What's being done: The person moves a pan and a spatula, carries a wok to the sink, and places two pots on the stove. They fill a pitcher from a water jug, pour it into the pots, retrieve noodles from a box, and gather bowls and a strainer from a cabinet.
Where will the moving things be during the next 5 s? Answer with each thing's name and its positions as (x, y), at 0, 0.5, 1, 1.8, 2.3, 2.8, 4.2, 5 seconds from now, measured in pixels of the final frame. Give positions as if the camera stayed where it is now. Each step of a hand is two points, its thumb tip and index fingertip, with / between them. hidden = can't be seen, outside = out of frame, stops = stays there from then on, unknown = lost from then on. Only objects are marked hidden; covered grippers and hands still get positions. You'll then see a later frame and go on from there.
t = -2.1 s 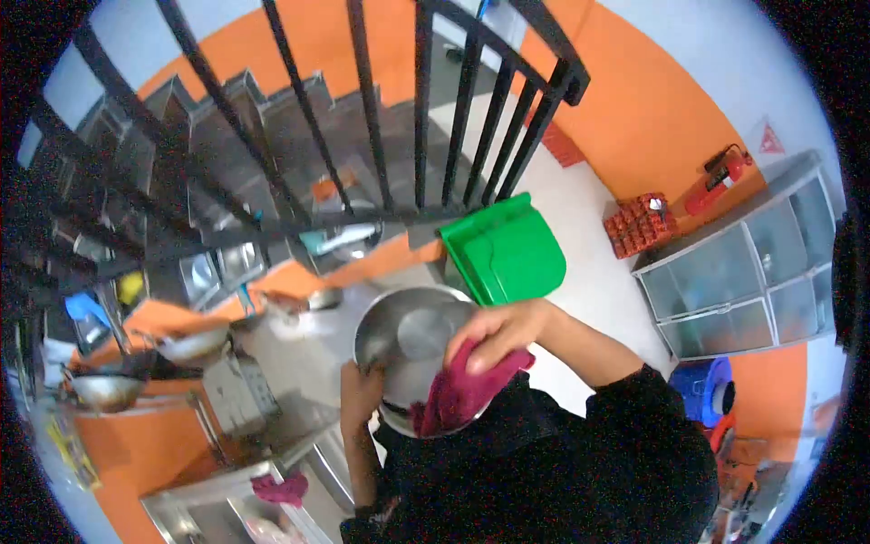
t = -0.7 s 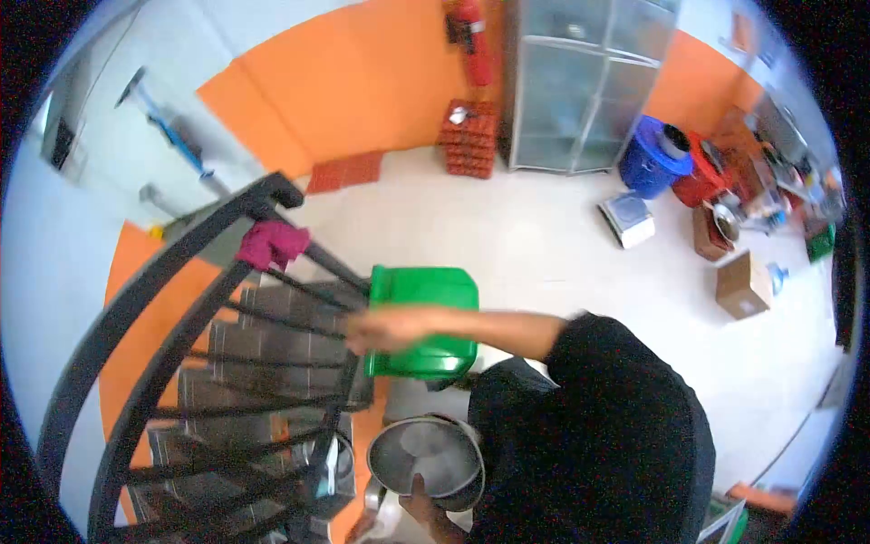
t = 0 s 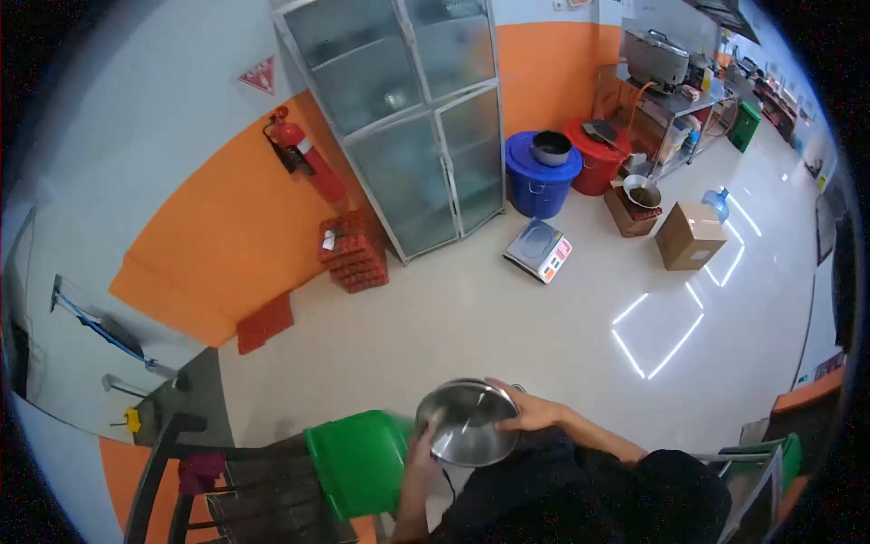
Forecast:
steel mixing bowl: (466, 424) (450, 301) (387, 210) (330, 203) hidden hidden hidden hidden
steel mixing bowl: (476, 385) (463, 269) (396, 190) hidden hidden hidden hidden hidden
wire mesh strainer: hidden hidden hidden (423, 84) (423, 84) (423, 84) (418, 79) (434, 59)
textured glass cabinet door: (356, 61) (356, 61) (349, 46) (320, 74) stops
textured glass cabinet door: (453, 44) (453, 44) (453, 44) (544, 45) (534, 45) stops
left hand: (430, 421)/(439, 418) (427, 288)/(430, 291) (372, 207)/(374, 212) (345, 203)/(346, 207) (334, 213)/(335, 218) (347, 206)/(346, 211) (331, 261)/(328, 266) (337, 262)/(334, 267)
right hand: (498, 426)/(489, 380) (465, 182)/(462, 175) (403, 34)/(407, 20) (527, 38)/(543, 29) (429, 82)/(428, 79) (405, 88)/(405, 90) (423, 76)/(429, 71) (441, 57)/(445, 52)

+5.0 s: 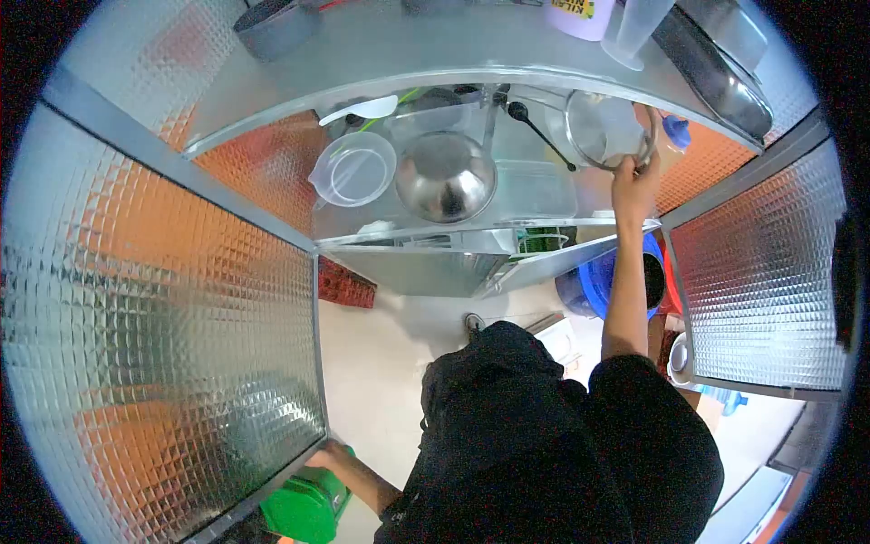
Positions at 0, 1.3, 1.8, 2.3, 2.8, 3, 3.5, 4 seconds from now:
steel mixing bowl: hidden (352, 391) (394, 339) (473, 317) (432, 287) (427, 298) (375, 387) (541, 436)
steel mixing bowl: hidden hidden (447, 359) (536, 305) (499, 305) (476, 326) (410, 390) (559, 445)
wire mesh strainer: (608, 128) (706, 412) (809, 422) (815, 383) (793, 438) (763, 327) (638, 86) (707, 472)
textured glass cabinet door: (163, 340) (144, 232) (334, 55) (330, 91) (304, 29) (380, 69) stops
textured glass cabinet door: (761, 272) (761, 272) (761, 272) (795, 271) (805, 349) (762, 268) (751, 127) (799, 435)
left hand: (294, 438)/(291, 429) (367, 398)/(370, 381) (405, 364)/(407, 340) (467, 277)/(463, 256) (457, 226)/(459, 214) (455, 247)/(459, 228) (387, 371)/(398, 362) (539, 441)/(538, 434)
right hand: (629, 154)/(643, 143) (680, 428)/(662, 428) (783, 399)/(795, 390) (791, 375)/(792, 360) (753, 427)/(747, 406) (666, 347)/(668, 324) (596, 157)/(596, 149) (676, 512)/(668, 507)

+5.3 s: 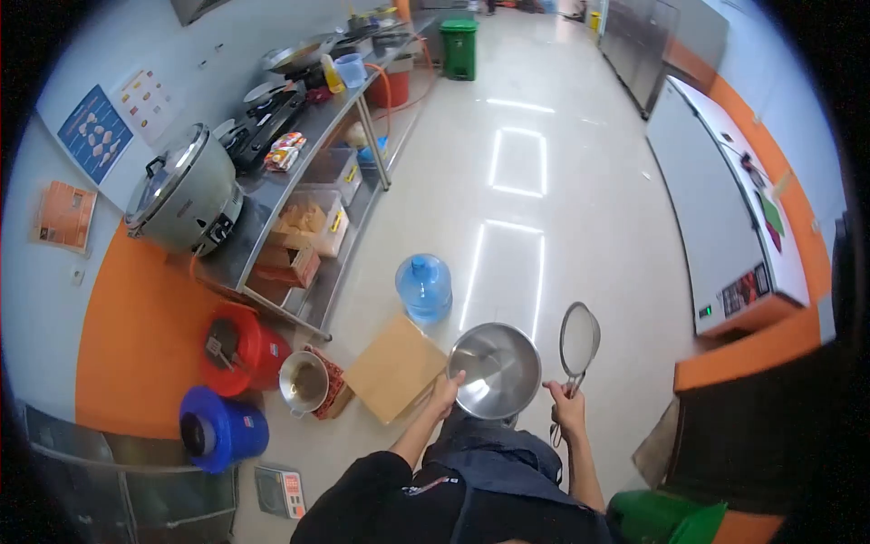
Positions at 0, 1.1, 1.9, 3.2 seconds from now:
steel mixing bowl: (492, 371) (417, 122) (303, 129) (291, 117)
steel mixing bowl: hidden (403, 98) (318, 97) (313, 100)
wire mesh strainer: (579, 340) (415, 77) (323, 75) (315, 98)
left hand: (462, 368)/(464, 367) (394, 121)/(396, 128) (294, 131)/(296, 136) (311, 112)/(301, 116)
right hand: (552, 382)/(558, 392) (421, 92)/(426, 94) (329, 88)/(331, 86) (331, 88)/(330, 87)

